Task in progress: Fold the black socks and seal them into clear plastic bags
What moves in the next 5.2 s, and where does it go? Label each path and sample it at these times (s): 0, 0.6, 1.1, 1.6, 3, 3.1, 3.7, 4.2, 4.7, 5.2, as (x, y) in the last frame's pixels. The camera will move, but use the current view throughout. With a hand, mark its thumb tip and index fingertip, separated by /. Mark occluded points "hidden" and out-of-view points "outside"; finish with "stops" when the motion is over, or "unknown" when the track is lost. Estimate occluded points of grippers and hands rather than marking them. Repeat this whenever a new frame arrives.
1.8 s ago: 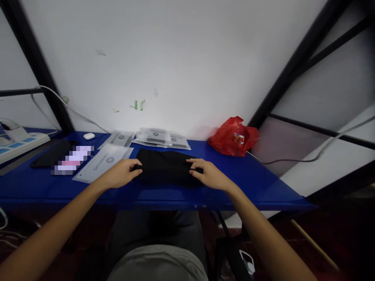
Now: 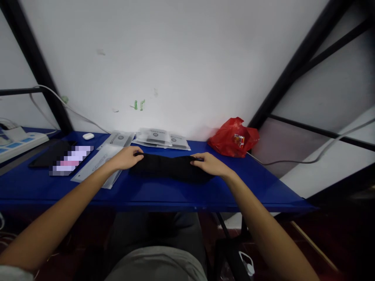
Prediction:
black sock fabric: (168, 166) (168, 168) (171, 173) (171, 174) (175, 174) (171, 173) (164, 169) (165, 168) (159, 166) (167, 168)
left hand: (143, 156)/(144, 156) (151, 166)/(148, 159) (151, 177)/(147, 172) (148, 175)/(144, 174) (161, 168)/(164, 162) (159, 165)/(161, 159) (153, 164)/(145, 170) (151, 162)/(149, 160) (148, 156)/(151, 153) (162, 166)/(164, 164)
right hand: (192, 162)/(186, 160) (181, 169)/(182, 160) (192, 166)/(195, 157) (192, 166)/(195, 158) (190, 162)/(188, 155) (180, 164)/(177, 157) (170, 174)/(162, 167) (176, 173)/(171, 166) (190, 171)/(189, 164) (189, 169)/(187, 161)

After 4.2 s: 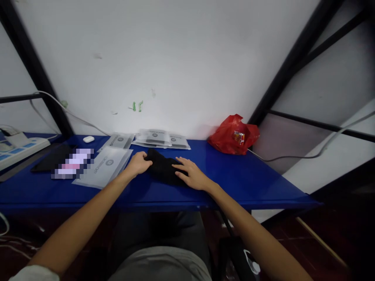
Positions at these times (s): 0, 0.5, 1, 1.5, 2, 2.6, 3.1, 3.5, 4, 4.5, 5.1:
black sock fabric: (165, 168) (158, 167) (167, 168) (154, 171) (171, 165) (169, 162) (182, 164) (192, 166) (204, 171) stops
frosted plastic zip bag with logo: (104, 166) (104, 166) (104, 166) (104, 166) (104, 166) (104, 166) (102, 163) (147, 166) (157, 164) (164, 164) (156, 162)
left hand: (151, 162)/(149, 161) (148, 157)/(151, 154) (161, 167)/(164, 164) (139, 167)/(141, 162) (140, 167)/(142, 162) (138, 165)/(141, 163) (118, 166)/(119, 168) (151, 175)/(154, 178) (157, 165)/(160, 169) (149, 169)/(150, 172) (143, 166)/(146, 166)
right hand: (177, 172)/(172, 165) (190, 170)/(190, 163) (189, 168)/(187, 161) (158, 170)/(152, 165) (169, 164)/(174, 158) (167, 166)/(168, 157) unknown

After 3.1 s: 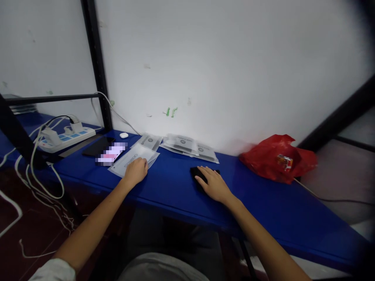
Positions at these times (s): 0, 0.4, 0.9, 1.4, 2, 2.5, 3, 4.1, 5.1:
black sock fabric: (210, 178) (221, 182) (239, 192) (239, 192) (239, 192) (229, 188) (228, 186) (225, 177) (196, 182)
frosted plastic zip bag with logo: (134, 159) (175, 171) (186, 172) (193, 173) (186, 170) (187, 170) (190, 171) (189, 168) (193, 165)
left hand: (147, 165)/(147, 167) (176, 182)/(179, 185) (185, 173)/(186, 177) (177, 175)/(176, 178) (171, 170)/(174, 171) (172, 171)/(173, 172) (176, 170)/(176, 172) (172, 168)/(176, 171) (188, 170)/(189, 174)

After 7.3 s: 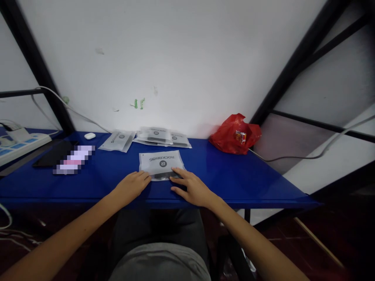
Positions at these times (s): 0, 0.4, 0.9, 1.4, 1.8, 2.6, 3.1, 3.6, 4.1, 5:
left hand: (144, 180)/(150, 181) (145, 173)/(149, 175) (152, 158)/(157, 161) (145, 156)/(145, 158) (147, 159)/(149, 162) (151, 162)/(154, 168) (139, 158)/(141, 162) (157, 164)/(157, 167) (151, 163)/(153, 167) (152, 169)/(154, 161)
right hand: (173, 189)/(169, 179) (176, 184)/(172, 179) (167, 164)/(164, 165) (167, 159)/(167, 161) (160, 161)/(160, 155) (161, 166)/(158, 167) (171, 162)/(168, 164) (166, 165)/(163, 167) (168, 166)/(167, 169) (180, 161)/(179, 160)

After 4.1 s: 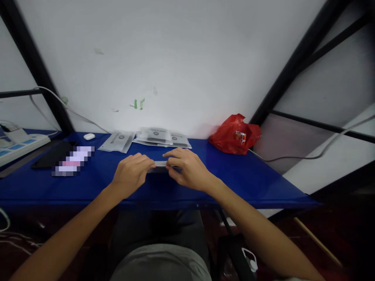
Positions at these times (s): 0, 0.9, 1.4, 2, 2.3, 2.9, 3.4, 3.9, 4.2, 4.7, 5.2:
frosted plastic zip bag with logo: (161, 165) (158, 171) (159, 171) (155, 171) (153, 170) (131, 159) (117, 137) (121, 135) (123, 137) stops
left hand: (151, 164)/(153, 168) (152, 170)/(154, 162) (153, 173)/(152, 169) (140, 174)/(135, 178) (136, 174)/(136, 178) (112, 165)/(113, 168) (102, 141)/(103, 143) (114, 133)/(113, 131) (131, 136)/(126, 131) (134, 135)/(129, 131) (135, 134)/(129, 131)
right hand: (168, 167)/(167, 170) (180, 162)/(179, 161) (173, 164)/(173, 166) (172, 163)/(171, 166) (172, 163)/(170, 165) (151, 150)/(150, 153) (134, 131)/(133, 133) (134, 131)/(135, 131) (144, 131)/(143, 129) (158, 136)/(156, 132) (159, 143)/(157, 136)

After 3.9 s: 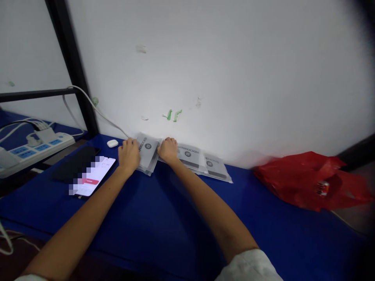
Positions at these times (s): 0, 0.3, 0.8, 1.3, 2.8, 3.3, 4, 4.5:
frosted plastic zip bag with logo: (146, 152) (148, 154) (148, 154) (147, 156) (144, 161) stops
frosted plastic bag with dark contents: (187, 155) (187, 155) (187, 154) (189, 155) (193, 204) (192, 207) (193, 204) (195, 202)
left hand: (138, 148)/(137, 143) (156, 153)/(151, 144) (160, 151)/(154, 144) (160, 151)/(153, 144) (188, 215)/(188, 217) (184, 214)/(183, 217) (187, 214)/(185, 217) (185, 210)/(184, 213)
right hand: (161, 146)/(161, 145) (173, 150)/(172, 146) (190, 160)/(188, 153) (190, 169)/(187, 159) (218, 226)/(216, 220) (222, 227)/(217, 225) (225, 225)/(219, 222) (225, 227)/(216, 224)

